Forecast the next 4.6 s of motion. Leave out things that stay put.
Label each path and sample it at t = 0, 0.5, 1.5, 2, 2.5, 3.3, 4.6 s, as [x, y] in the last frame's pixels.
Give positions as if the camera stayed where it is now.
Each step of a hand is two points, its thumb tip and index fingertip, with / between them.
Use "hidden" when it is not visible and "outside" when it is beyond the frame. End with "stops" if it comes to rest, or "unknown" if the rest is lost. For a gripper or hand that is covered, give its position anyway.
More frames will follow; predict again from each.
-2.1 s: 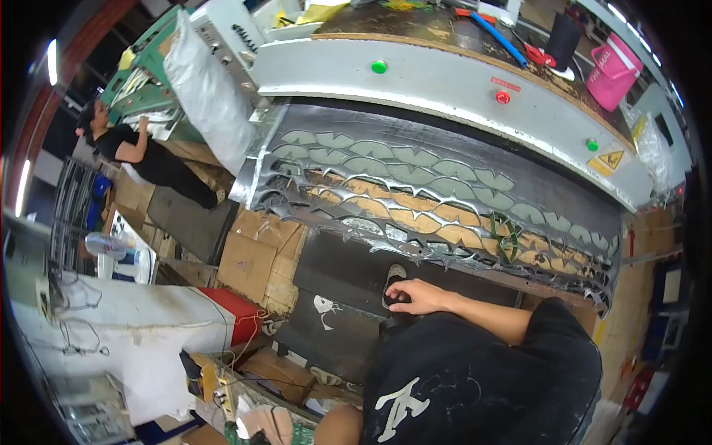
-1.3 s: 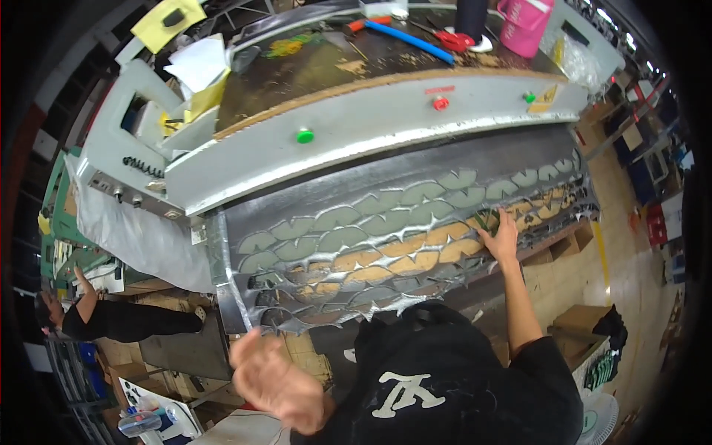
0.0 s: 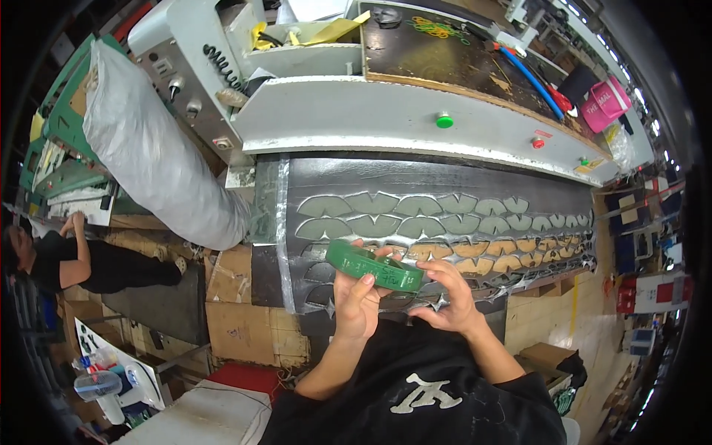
large green cutting die: [375, 268] [413, 278] [463, 309] [422, 388] [429, 428] [434, 442] outside
left hand: [373, 275]/[360, 240] [429, 294]/[400, 245] [475, 315]/[442, 297] [437, 367]/[409, 382] [422, 430]/[424, 420] [430, 438]/[432, 437] outside
right hand: [409, 311]/[424, 273] [431, 312]/[442, 273] [469, 305]/[444, 265] [457, 358]/[428, 352] [450, 367]/[429, 368] [434, 277]/[428, 273] [454, 305]/[437, 306]

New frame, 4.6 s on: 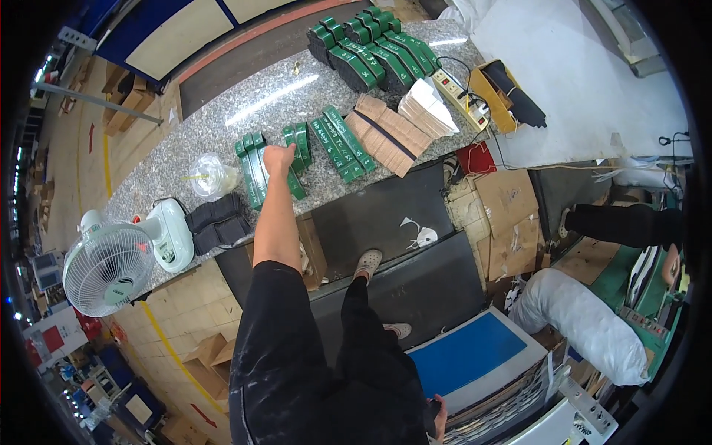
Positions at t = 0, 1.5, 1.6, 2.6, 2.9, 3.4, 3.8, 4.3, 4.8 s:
small green cutting die: [290, 147] [284, 166] [286, 166] [410, 274] [444, 303] [459, 435] outside outside outside
left hand: [294, 143]/[282, 151] [286, 172]/[281, 178] [287, 172]/[279, 176] [312, 155]/[301, 162] [438, 298]/[438, 295] [448, 429]/[451, 422] outside/[478, 442] outside outside
right hand: [424, 405]/[435, 394] [426, 401]/[431, 395] [426, 401]/[431, 395] [414, 393]/[417, 391] [429, 400]/[437, 394] [437, 427]/[454, 434] [445, 438]/[446, 443] outside/[413, 444] outside

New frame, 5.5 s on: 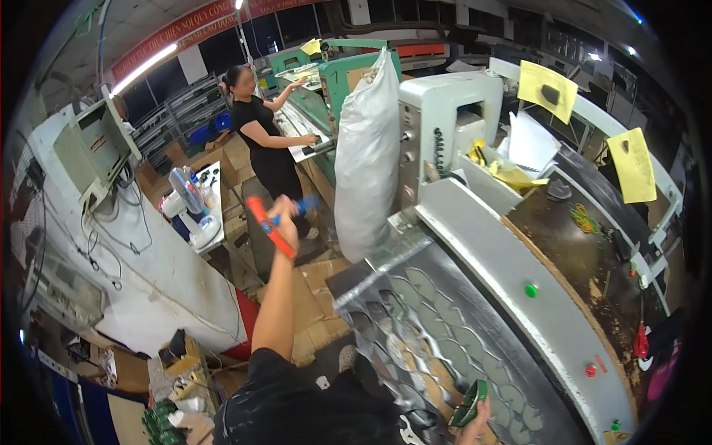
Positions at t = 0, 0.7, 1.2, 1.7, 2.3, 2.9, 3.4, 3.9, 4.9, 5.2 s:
small green cutting die: [469, 404] [395, 363] [395, 362] [429, 390] [440, 388] [440, 370] [403, 331] [400, 365] outside outside
orange hammer with blue handle: [280, 218] [261, 142] [255, 161] [289, 303] [265, 306] hidden hidden hidden [552, 219] [552, 219]
left hand: [283, 197]/[291, 212] [263, 131]/[264, 131] [258, 151]/[260, 152] [294, 303]/[288, 311] [267, 269]/[273, 286] unknown
right hand: [482, 401]/[483, 391] [401, 358]/[409, 353] [403, 356]/[409, 352] [439, 383]/[443, 377] [449, 380]/[451, 372] [446, 362]/[449, 354] [415, 327]/[420, 322] [405, 364]/[416, 356] outside outside/[550, 444]

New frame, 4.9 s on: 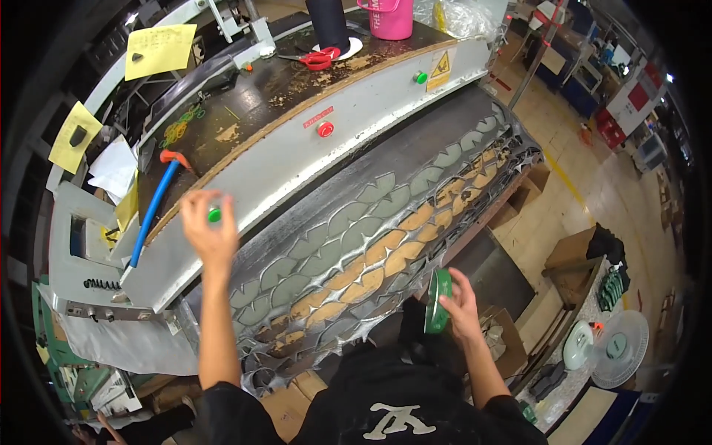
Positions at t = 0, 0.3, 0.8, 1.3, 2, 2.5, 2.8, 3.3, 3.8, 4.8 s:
small green cutting die: [438, 300] [423, 193] [400, 157] [407, 166] stops
sliding press table with gray cut-out sheet: [373, 234] [373, 234] [373, 234] [373, 234] [373, 234] [373, 234] [373, 234] [373, 234] [364, 222] [337, 229]
left hand: [226, 195]/[218, 193] [368, 219]/[363, 216] [405, 198]/[399, 196] [404, 182]/[389, 173] [406, 182]/[387, 179] [407, 180]/[389, 177] [407, 182]/[389, 177] [409, 183]/[391, 179] [446, 248]/[436, 240] [434, 222]/[417, 217]
right hand: [437, 296]/[446, 268] [424, 206]/[422, 177] [397, 167]/[392, 145] [418, 171]/[412, 152] [417, 175]/[410, 152] [421, 173]/[413, 150] [420, 174]/[413, 153] [419, 171]/[411, 148] [428, 112]/[430, 115] [446, 210]/[446, 194]

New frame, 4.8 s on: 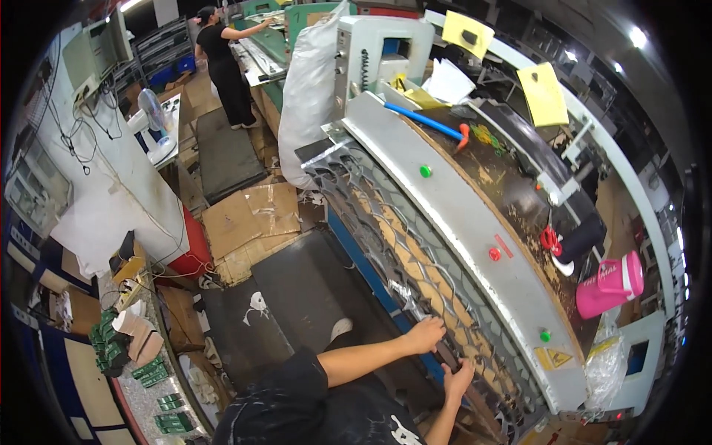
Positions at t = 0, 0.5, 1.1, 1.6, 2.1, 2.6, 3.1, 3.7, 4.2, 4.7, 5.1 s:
small green cutting die: [480, 328] [480, 330] [464, 345] [449, 363] [374, 292] [359, 308] [335, 324] [396, 366] [484, 358] [489, 349] [480, 348]
sliding press table with gray cut-out sheet: [421, 278] [390, 280] stops
gray cut fabric piece: hidden hidden hidden hidden hidden hidden hidden [397, 348] [438, 255] [450, 259] [450, 259]
left hand: [433, 351]/[439, 334] [460, 344]/[469, 313] [441, 364]/[454, 330] [392, 123]/[382, 112] [374, 66]/[360, 61] [374, 67]/[361, 59] [445, 181]/[456, 154] [397, 360]/[408, 354] [432, 249]/[433, 240] [480, 350]/[494, 331] [471, 350]/[478, 330]
right hand: [441, 367]/[457, 364] [472, 341]/[490, 327] [456, 352]/[472, 338] [453, 363]/[465, 372] [380, 288]/[396, 309] [361, 316]/[377, 314] [348, 339]/[358, 331] [389, 366]/[391, 358] [492, 354]/[487, 357] [479, 361]/[489, 363] [475, 361]/[484, 362]

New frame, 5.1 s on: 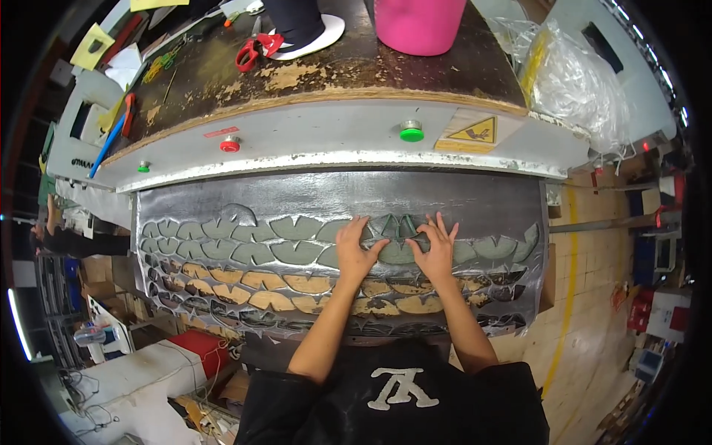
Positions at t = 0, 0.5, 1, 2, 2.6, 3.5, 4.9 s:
small green cutting die: [395, 227] [395, 228] [398, 213] [398, 213] [398, 213] [419, 315] [450, 244]
gray cut fabric piece: hidden hidden hidden hidden hidden [398, 308] [333, 261]
left hand: [386, 240]/[367, 217] [386, 240]/[366, 217] [386, 226]/[362, 202] [369, 338]/[351, 317] [363, 320]/[350, 315] [407, 309]/[406, 309] [436, 259]/[421, 240]
right hand: [409, 240]/[419, 231] [411, 239]/[419, 232] [411, 267]/[426, 246] [405, 339]/[413, 319] [404, 338]/[415, 329] [399, 328]/[404, 307] [456, 259]/[464, 250]

